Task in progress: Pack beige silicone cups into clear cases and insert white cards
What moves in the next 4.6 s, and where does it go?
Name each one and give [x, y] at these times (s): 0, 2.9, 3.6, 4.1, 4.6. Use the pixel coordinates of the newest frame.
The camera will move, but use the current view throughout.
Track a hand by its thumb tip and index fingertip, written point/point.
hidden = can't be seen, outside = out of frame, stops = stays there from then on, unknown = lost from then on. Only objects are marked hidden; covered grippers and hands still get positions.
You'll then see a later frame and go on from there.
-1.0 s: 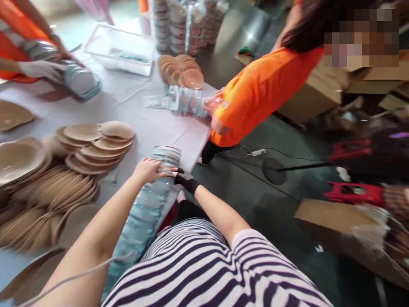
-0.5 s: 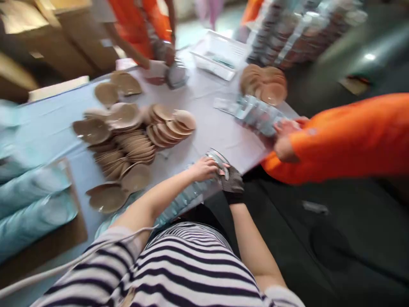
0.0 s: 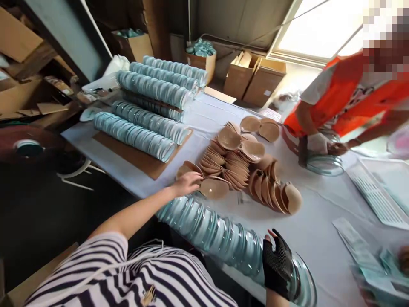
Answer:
row of clear teal-rimmed cases: [220, 239] [220, 239] [220, 239] [214, 230] [197, 217]
long row of clear teal-rimmed cases: [133, 136] [305, 252] [317, 246] [329, 240] [329, 240]
left hand: [197, 185]/[202, 179] [359, 194]/[339, 187] [292, 208]/[292, 199] [168, 198]/[166, 188] [159, 183]/[159, 174]

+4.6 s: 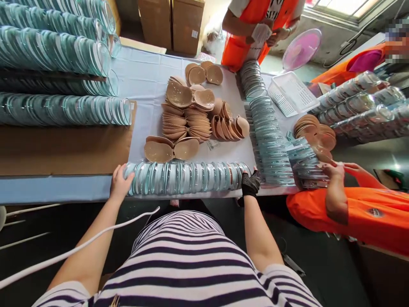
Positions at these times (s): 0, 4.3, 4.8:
row of clear teal-rimmed cases: [187, 178] outside outside
pair of beige silicone cups: [173, 151] [218, 214] [227, 225]
right hand: [244, 169]/[248, 166] [203, 189]/[207, 191] [207, 212]/[208, 207]

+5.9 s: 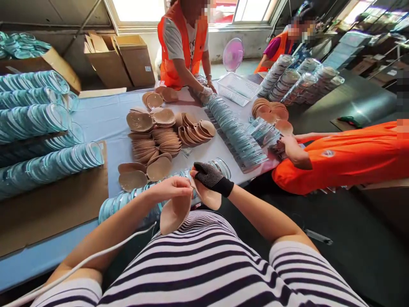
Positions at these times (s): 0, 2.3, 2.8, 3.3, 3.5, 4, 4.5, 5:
pair of beige silicone cups: [190, 200] [172, 177] [156, 189] [165, 184] [170, 184] [179, 182] [202, 174] [221, 178]
white card: hidden hidden [187, 152] [187, 151] [178, 145] [183, 188] [204, 179] hidden
left hand: [193, 191]/[190, 199] [162, 177]/[172, 174] [153, 188]/[156, 184] [143, 185]/[156, 178] [150, 180]/[166, 174] [176, 178]/[174, 174] [196, 180]/[194, 175] [208, 183]/[211, 179]
right hand: [193, 170]/[193, 175] [182, 197]/[180, 195] [189, 154]/[188, 149] [187, 150]/[186, 150] [182, 150]/[178, 150] [189, 175]/[181, 167] unknown

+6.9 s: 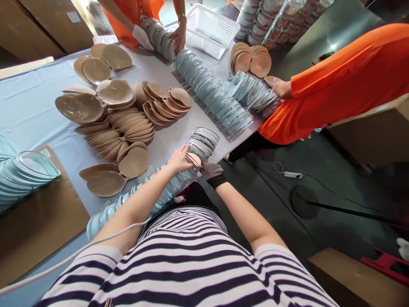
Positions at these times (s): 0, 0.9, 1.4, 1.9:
left hand: [194, 165]/[189, 144] [198, 161]/[191, 163] [181, 157]/[184, 155] [141, 179]/[145, 172]
right hand: [197, 165]/[199, 159] [196, 169]/[196, 168] [183, 148]/[185, 151] [137, 165]/[139, 165]

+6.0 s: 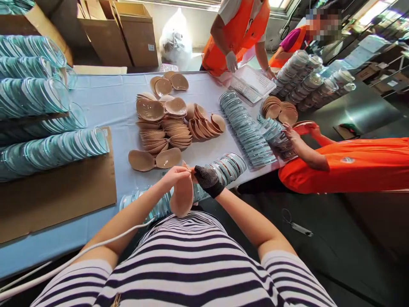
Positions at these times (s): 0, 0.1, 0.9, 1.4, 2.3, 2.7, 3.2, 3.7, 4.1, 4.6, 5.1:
pair of beige silicone cups: [183, 191] [181, 187] [168, 190] [151, 184] [139, 186] [137, 185] [156, 164] [185, 155] [198, 155] [200, 152] [197, 154]
white card: hidden hidden hidden hidden hidden [164, 166] [149, 172] [156, 170] [181, 163] [182, 152] [199, 149]
left hand: [191, 173]/[190, 178] [192, 175]/[189, 179] [163, 182]/[164, 175] [141, 185]/[146, 181] [114, 180]/[136, 174] [111, 183]/[138, 175] [137, 169]/[154, 163] [159, 158]/[170, 155] [174, 165]/[176, 163] [189, 158]/[188, 156] [194, 154]/[196, 156]
right hand: [192, 172]/[189, 171] [193, 172]/[189, 171] [176, 168]/[176, 164] [175, 157]/[174, 157] [173, 173]/[173, 167] [170, 165]/[170, 163] [151, 174]/[154, 170] [164, 165]/[161, 163] [188, 162]/[184, 160] [190, 162]/[190, 158] [201, 149]/[202, 150]

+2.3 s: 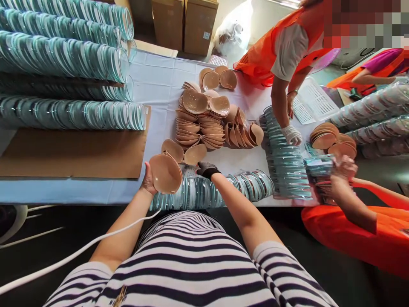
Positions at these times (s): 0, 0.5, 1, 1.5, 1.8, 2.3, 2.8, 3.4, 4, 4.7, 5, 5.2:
pair of beige silicone cups: [166, 173] [164, 172] [188, 160] [220, 161] [229, 164] [231, 161] [224, 160] [230, 166] [221, 161] [222, 155] [222, 162] [225, 162]
white card: hidden [190, 161] [178, 164] [185, 165] [208, 165] [214, 155] [227, 156] [227, 159] [226, 162] [224, 163] hidden hidden
left hand: [147, 160]/[165, 161] [144, 163]/[166, 162] [171, 159]/[186, 158] [192, 154]/[203, 155] [201, 165]/[204, 164] [219, 164]/[218, 161] [221, 160]/[223, 161] [228, 150]/[232, 155] [218, 156]/[219, 156] [213, 158]/[214, 153] unknown
right hand: [197, 171]/[198, 166] [196, 163]/[196, 160] [181, 167]/[183, 163] [197, 164]/[193, 161] [217, 167]/[213, 163] [218, 167]/[218, 163] [230, 156]/[230, 158] [239, 175]/[238, 179] [231, 166]/[231, 161] [225, 174]/[220, 167] [236, 176]/[229, 164] [241, 175]/[233, 163]

